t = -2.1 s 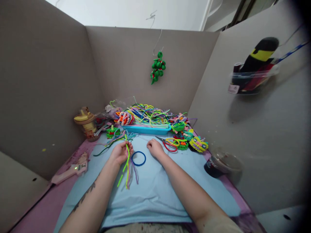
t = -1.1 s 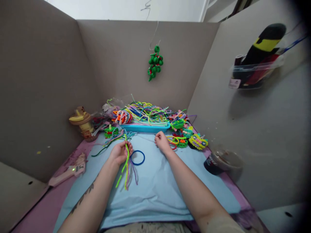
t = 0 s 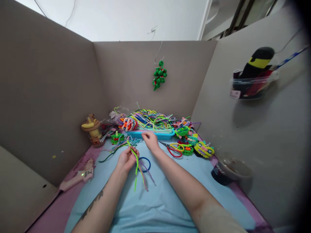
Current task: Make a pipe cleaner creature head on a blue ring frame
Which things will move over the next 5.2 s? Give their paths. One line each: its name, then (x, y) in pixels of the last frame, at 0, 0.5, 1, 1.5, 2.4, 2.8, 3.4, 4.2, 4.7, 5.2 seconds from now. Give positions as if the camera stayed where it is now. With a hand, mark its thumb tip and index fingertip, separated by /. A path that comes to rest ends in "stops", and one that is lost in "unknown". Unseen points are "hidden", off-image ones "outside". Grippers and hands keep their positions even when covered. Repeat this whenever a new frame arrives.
bunch of yellow, pink and purple pipe cleaners: (137, 161) (138, 162) (140, 160) (149, 154) (155, 154) (155, 147) (155, 148) (153, 148) (148, 146) (153, 149)
light green pipe cleaner: (137, 166) (139, 168) (142, 164) (151, 158) (159, 152) (164, 152) (163, 153) (164, 147) (160, 150) (161, 149)
left hand: (132, 147)/(131, 147) (134, 149)/(133, 149) (132, 146)/(132, 145) (140, 140)/(141, 139) (151, 149)/(151, 149) (150, 147)/(150, 145) (155, 156)/(154, 149) (152, 150)/(149, 154) (148, 146)/(145, 146) (155, 151)/(151, 150)
right hand: (143, 134)/(141, 135) (131, 121)/(131, 120) (149, 129)/(148, 131) (157, 146)/(148, 155) (155, 151)/(155, 155) (158, 149)/(157, 149) (156, 150)/(157, 152) (162, 145)/(161, 150) (157, 150)/(157, 155) (156, 150)/(156, 153)

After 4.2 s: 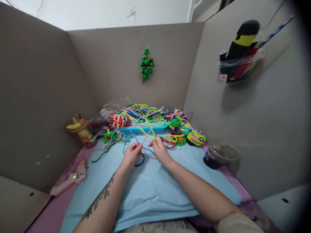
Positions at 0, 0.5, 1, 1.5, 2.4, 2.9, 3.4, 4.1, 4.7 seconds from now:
bunch of yellow, pink and purple pipe cleaners: (144, 143) (138, 141) (144, 144) (143, 144) (142, 145) (139, 145) (134, 142) (121, 143) (95, 143)
light green pipe cleaner: (155, 140) (152, 144) (153, 143) (152, 142) (145, 151) (141, 153) (164, 138) (173, 131) (162, 146)
left hand: (143, 145)/(141, 149) (139, 142)/(136, 142) (146, 146)/(143, 145) (143, 144)/(140, 143) (143, 144)/(139, 144) (140, 142)/(134, 141) (136, 141)/(131, 140) (122, 137)/(121, 138) (95, 138)/(94, 139)
right hand: (153, 139)/(152, 144) (148, 145)/(148, 150) (148, 144)/(148, 148) (148, 144)/(149, 144) (145, 151)/(147, 154) (142, 152)/(143, 153) (160, 133)/(161, 135) (171, 132)/(170, 130) (154, 138)/(151, 138)

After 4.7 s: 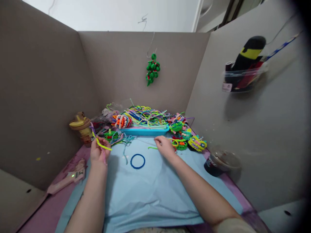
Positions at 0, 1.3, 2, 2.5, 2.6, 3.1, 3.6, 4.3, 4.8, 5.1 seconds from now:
bunch of yellow, pink and purple pipe cleaners: (98, 141) (115, 138) (113, 140) (109, 141) (105, 141) (84, 142) (91, 141) (98, 143) (128, 145) (138, 148)
left hand: (98, 136)/(97, 138) (117, 138)/(116, 138) (114, 139)/(112, 140) (108, 139)/(106, 141) (104, 139)/(102, 140) (86, 139)/(85, 142) (91, 140)/(91, 141) (99, 140)/(98, 140) (127, 143)/(126, 142) (139, 147)/(135, 145)
right hand: (157, 141)/(153, 140) (171, 120)/(169, 118) (166, 120)/(166, 121) unknown

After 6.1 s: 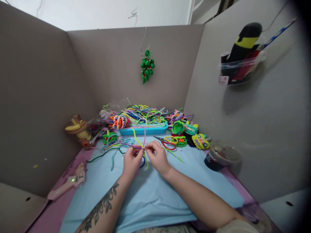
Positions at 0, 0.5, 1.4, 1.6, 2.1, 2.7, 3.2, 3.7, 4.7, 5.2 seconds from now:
left hand: (144, 149)/(141, 148) (144, 151)/(142, 149) (143, 149)/(139, 147) (144, 150)/(139, 148) (143, 150)/(135, 144) (142, 150)/(137, 145) (143, 150)/(138, 146) (142, 149)/(136, 145) (137, 147)/(135, 144) (139, 149)/(137, 147)
right hand: (148, 148)/(145, 149) (147, 150)/(145, 153) (150, 149)/(149, 151) (150, 150)/(149, 152) (146, 153)/(139, 151) (146, 153)/(142, 152) (146, 151)/(143, 152) (146, 153)/(140, 152) (144, 154)/(141, 150) (142, 153)/(142, 154)

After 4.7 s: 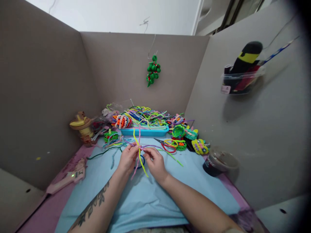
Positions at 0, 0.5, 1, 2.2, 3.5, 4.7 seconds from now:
bunch of yellow, pink and purple pipe cleaners: (139, 148) (142, 149) (144, 151) (147, 153) (148, 151) (152, 156)
left hand: (139, 146)/(137, 144) (142, 149)/(139, 147) (144, 151)/(143, 149) (147, 153)/(142, 150) (148, 154)/(146, 150) (151, 160)/(152, 160)
right hand: (145, 154)/(143, 150) (143, 153)/(144, 154) (147, 152)/(148, 151) (145, 159)/(145, 153) (148, 151)/(149, 150) (154, 156)/(156, 157)

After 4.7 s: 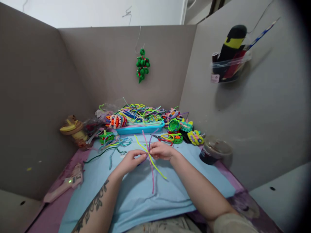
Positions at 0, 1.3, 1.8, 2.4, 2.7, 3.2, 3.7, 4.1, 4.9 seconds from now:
bunch of yellow, pink and purple pipe cleaners: (148, 153) (144, 151) (143, 154) (143, 152) (144, 153) (146, 158) (144, 152) stops
left hand: (147, 157)/(149, 157) (146, 153)/(142, 150) (145, 156)/(142, 154) (144, 152)/(142, 151) (145, 152)/(144, 155) (148, 158)/(145, 163) (145, 152)/(142, 157) (143, 151)/(142, 154) (143, 151)/(142, 154)
right hand: (150, 153)/(152, 153) (144, 149)/(145, 150) (144, 152)/(144, 153) (146, 149)/(144, 150) (147, 148)/(146, 150) (150, 154)/(149, 154) (146, 149)/(146, 148) (144, 149)/(145, 149) (143, 150)/(144, 150)

